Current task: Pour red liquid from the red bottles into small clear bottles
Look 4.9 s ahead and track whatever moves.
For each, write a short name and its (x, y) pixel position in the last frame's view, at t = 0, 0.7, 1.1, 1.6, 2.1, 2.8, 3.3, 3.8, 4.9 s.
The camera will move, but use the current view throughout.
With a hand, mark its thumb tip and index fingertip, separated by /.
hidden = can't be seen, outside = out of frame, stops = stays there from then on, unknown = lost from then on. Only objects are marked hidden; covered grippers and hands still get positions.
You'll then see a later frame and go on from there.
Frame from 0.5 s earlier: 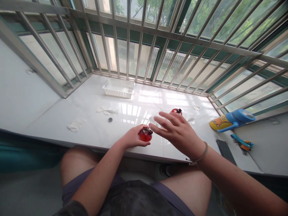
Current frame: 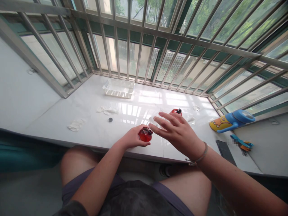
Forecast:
red bottle with white label: (145, 135) (145, 135) (141, 131) (143, 129) stops
black bottle cap: (110, 120) (110, 120) (110, 120) (110, 120) (111, 120) (139, 123) (148, 125) stops
small clear square bottle: hidden (155, 129) (168, 135) (160, 138) stops
left hand: (150, 145)/(149, 131) (149, 145)/(149, 129) (149, 139)/(143, 124) (138, 130)/(132, 115) (112, 122)/(111, 120) (136, 126)/(139, 121) (145, 126)/(148, 123) (145, 121)/(145, 119) (149, 126)/(150, 122)
right hand: (162, 128)/(151, 127) (161, 130)/(156, 122) (161, 137)/(169, 129) (158, 142)/(164, 133) stops

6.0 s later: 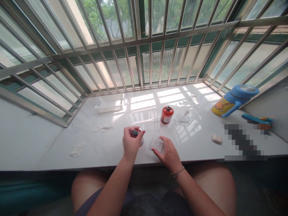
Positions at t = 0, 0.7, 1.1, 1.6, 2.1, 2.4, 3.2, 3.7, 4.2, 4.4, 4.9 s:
left hand: (143, 131)/(135, 131) (143, 131)/(138, 129) (143, 131)/(137, 128) (144, 131)/(136, 127) (143, 132)/(136, 127) (143, 132)/(138, 128) (143, 131)/(140, 133) (119, 127)/(121, 123) (107, 128)/(107, 127) (109, 126)/(107, 126) (149, 155)/(147, 147)

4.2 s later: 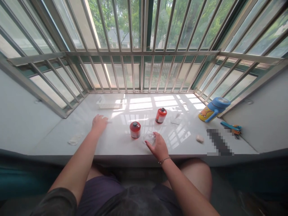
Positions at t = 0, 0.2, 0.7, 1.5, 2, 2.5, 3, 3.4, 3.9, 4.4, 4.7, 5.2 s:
left hand: (107, 121)/(107, 121) (108, 120)/(107, 120) (145, 141)/(143, 135) (149, 144)/(147, 136) (150, 146)/(147, 138) (150, 145)/(146, 139) (150, 145)/(147, 137) (150, 145)/(146, 139) (152, 142)/(147, 137) (151, 142)/(147, 135) (150, 142)/(148, 137) (152, 141)/(147, 138)

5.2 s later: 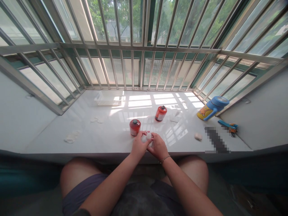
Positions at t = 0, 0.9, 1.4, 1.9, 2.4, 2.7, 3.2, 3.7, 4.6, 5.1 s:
small clear square bottle: (149, 141) (150, 142) (149, 141) (150, 141) (149, 141) (149, 141) (149, 140) (149, 141) (149, 142) (163, 129)
small white cap: (149, 136) (149, 136) (149, 136) (149, 135) (149, 136) (149, 136) (149, 136) (150, 136) (149, 138) (164, 124)
left hand: (152, 139)/(147, 136) (151, 139)/(150, 134) (152, 138)/(149, 135) (153, 139)/(148, 134) (151, 140)/(148, 132) (152, 138)/(147, 136) (152, 140)/(147, 135) (150, 140)/(150, 135) (150, 142)/(152, 137) (138, 135)/(132, 125)
right hand: (147, 144)/(150, 135) (147, 143)/(150, 135) (147, 143)/(150, 135) (148, 144)/(150, 135) (147, 143)/(150, 134) (147, 144)/(150, 135) (148, 143)/(150, 135) (147, 143)/(151, 134) (146, 147)/(149, 138) (159, 133)/(170, 126)

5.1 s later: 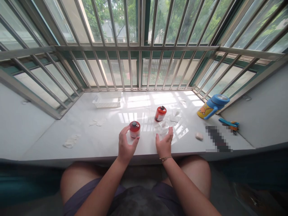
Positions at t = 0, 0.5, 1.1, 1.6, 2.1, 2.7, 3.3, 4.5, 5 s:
red bottle with white label: (135, 130) (146, 125) (167, 126) (162, 127) (145, 125) (160, 110) (158, 112) stops
red bottle with white label: (160, 114) (160, 114) (160, 114) (160, 114) (160, 114) (160, 114) (160, 114) (127, 126) (128, 126)
black bottle cap: (134, 124) (145, 121) (168, 121) (161, 122) (145, 121) (160, 106) stops
black bottle cap: (162, 108) (162, 108) (162, 108) (162, 108) (162, 108) (162, 108) (162, 108) (126, 122) (126, 122)
small clear square bottle: (162, 130) (168, 126) hidden hidden hidden (179, 116) (177, 114) (173, 117) (173, 117)
small clear square bottle: (175, 116) (175, 116) (175, 116) (167, 113) (135, 117) stops
left hand: (138, 137)/(131, 128) (150, 127)/(146, 118) (173, 130)/(169, 119) (167, 131)/(163, 120) (151, 129)/(147, 119) (164, 112)/(160, 104) (137, 129)/(125, 119) (131, 123)/(127, 119) (131, 123)/(128, 119)
right hand: (159, 134)/(170, 127) (163, 133)/(167, 124) (180, 121)/(183, 118) (164, 115)/(164, 113) (145, 117)/(144, 114) (175, 118)/(176, 115) (172, 117)/(174, 112) (171, 119)/(172, 120) (130, 116)/(132, 112)

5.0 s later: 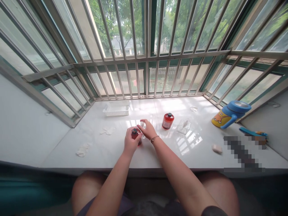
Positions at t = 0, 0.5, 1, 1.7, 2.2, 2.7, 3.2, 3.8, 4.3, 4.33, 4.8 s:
small clear square bottle: (143, 127) (154, 140) (160, 141) (159, 141) stops
right hand: (139, 125)/(141, 121) (151, 142)/(153, 135) (159, 137)/(161, 135) (160, 138)/(161, 138) (159, 138)/(160, 135) (159, 138)/(162, 136) (160, 138)/(161, 136) (160, 138)/(160, 136) (159, 139)/(157, 135) (158, 139)/(158, 135) (156, 140)/(158, 136)

